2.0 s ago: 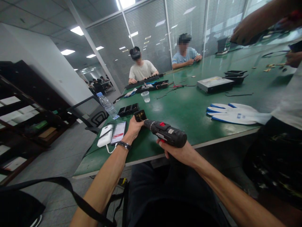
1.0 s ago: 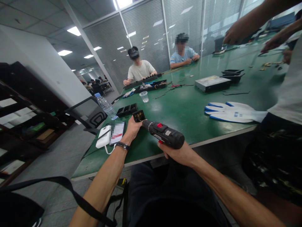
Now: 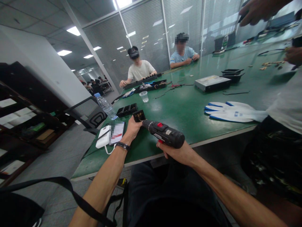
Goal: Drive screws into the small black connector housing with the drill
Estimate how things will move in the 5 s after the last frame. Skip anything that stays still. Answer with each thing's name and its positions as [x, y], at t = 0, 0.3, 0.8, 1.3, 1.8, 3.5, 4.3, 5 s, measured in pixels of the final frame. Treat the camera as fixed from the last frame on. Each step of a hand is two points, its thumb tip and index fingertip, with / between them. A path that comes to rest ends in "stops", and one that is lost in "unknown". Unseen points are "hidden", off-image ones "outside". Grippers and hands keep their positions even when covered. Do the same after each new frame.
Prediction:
small black connector housing: [139, 116] [139, 116] [139, 116] [139, 116] [139, 116] [131, 118] [139, 115] [139, 115]

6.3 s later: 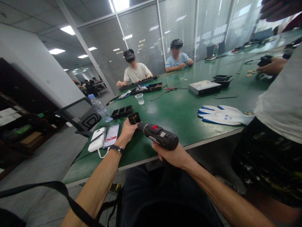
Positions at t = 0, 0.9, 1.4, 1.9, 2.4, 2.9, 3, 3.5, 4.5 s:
right hand: [153, 147]/[151, 137] [153, 148]/[151, 135] [153, 148]/[151, 135] [153, 148]/[151, 133] [154, 148]/[151, 135] [154, 148]/[151, 134] [154, 148]/[151, 134] [154, 149]/[151, 135] [152, 147]/[157, 153]

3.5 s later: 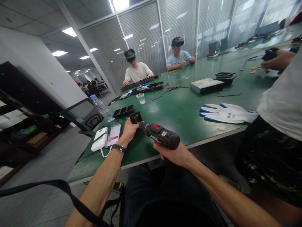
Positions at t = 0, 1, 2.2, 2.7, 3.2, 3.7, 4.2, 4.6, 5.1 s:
right hand: [155, 148]/[152, 134] [154, 147]/[159, 152] [154, 146]/[159, 152] [154, 146]/[159, 152] [154, 146]/[160, 153] [155, 146]/[160, 153] [155, 146]/[160, 153] [154, 145]/[158, 151] [153, 145]/[155, 150]

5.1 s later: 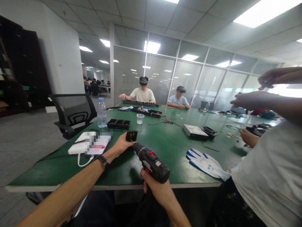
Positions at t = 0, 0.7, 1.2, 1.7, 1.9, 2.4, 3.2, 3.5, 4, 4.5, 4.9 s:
right hand: [142, 171]/[141, 177] [142, 172]/[141, 178] [141, 171]/[142, 178] [141, 171]/[142, 179] [141, 170]/[142, 177] [141, 170]/[142, 178] [137, 173]/[138, 165] [137, 173]/[139, 169] [141, 171]/[141, 179] stops

